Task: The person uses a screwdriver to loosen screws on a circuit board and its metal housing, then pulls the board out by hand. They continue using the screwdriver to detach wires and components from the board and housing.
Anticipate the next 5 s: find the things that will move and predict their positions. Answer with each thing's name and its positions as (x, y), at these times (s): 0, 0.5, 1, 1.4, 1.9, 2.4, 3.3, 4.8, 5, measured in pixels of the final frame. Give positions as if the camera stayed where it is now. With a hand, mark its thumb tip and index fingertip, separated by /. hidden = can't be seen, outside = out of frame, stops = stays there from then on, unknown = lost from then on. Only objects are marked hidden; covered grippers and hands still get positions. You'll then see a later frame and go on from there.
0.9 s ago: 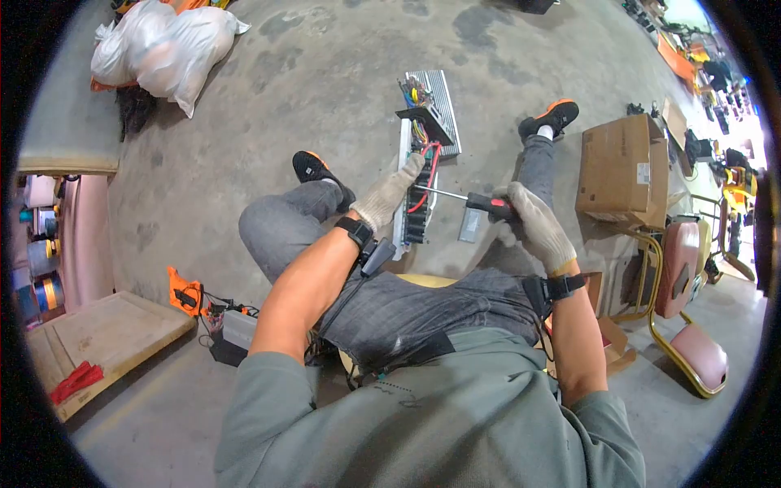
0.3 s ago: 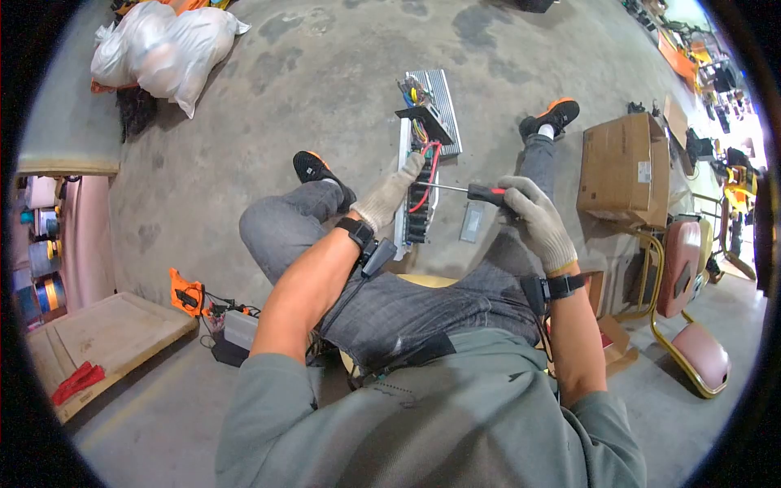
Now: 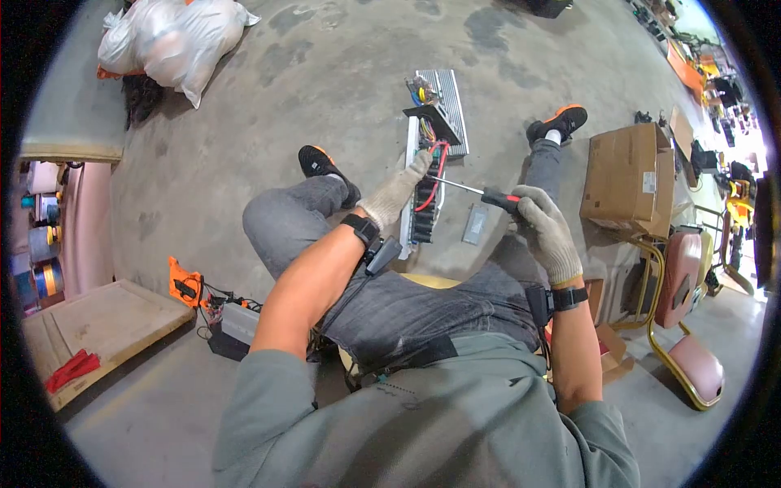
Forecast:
red and black screwdriver: (488, 195) (499, 197) (488, 197) (504, 199) (479, 228) (477, 239) (474, 243) (470, 238) (472, 234)
left hand: (424, 151)/(437, 167) (424, 159)/(434, 170) (430, 167)/(438, 177) (428, 168)/(438, 176) (428, 170)/(436, 176) (425, 166)/(433, 173) (418, 174)/(428, 162) stops
right hand: (523, 201)/(514, 193) (530, 204)/(523, 197) (515, 201)/(509, 196) (535, 207)/(525, 200) (510, 232)/(503, 221) (508, 241)/(503, 231) (508, 231)/(500, 245) (497, 243)/(496, 232) (497, 244)/(498, 226)

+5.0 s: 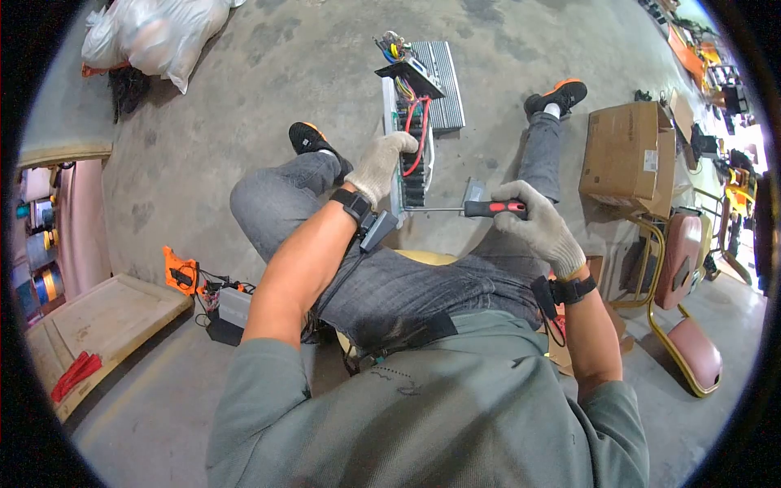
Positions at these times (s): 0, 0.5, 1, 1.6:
right hand: (497, 219)/(498, 200) (502, 206)/(498, 197) (506, 199)/(494, 197) (506, 198)/(495, 194)

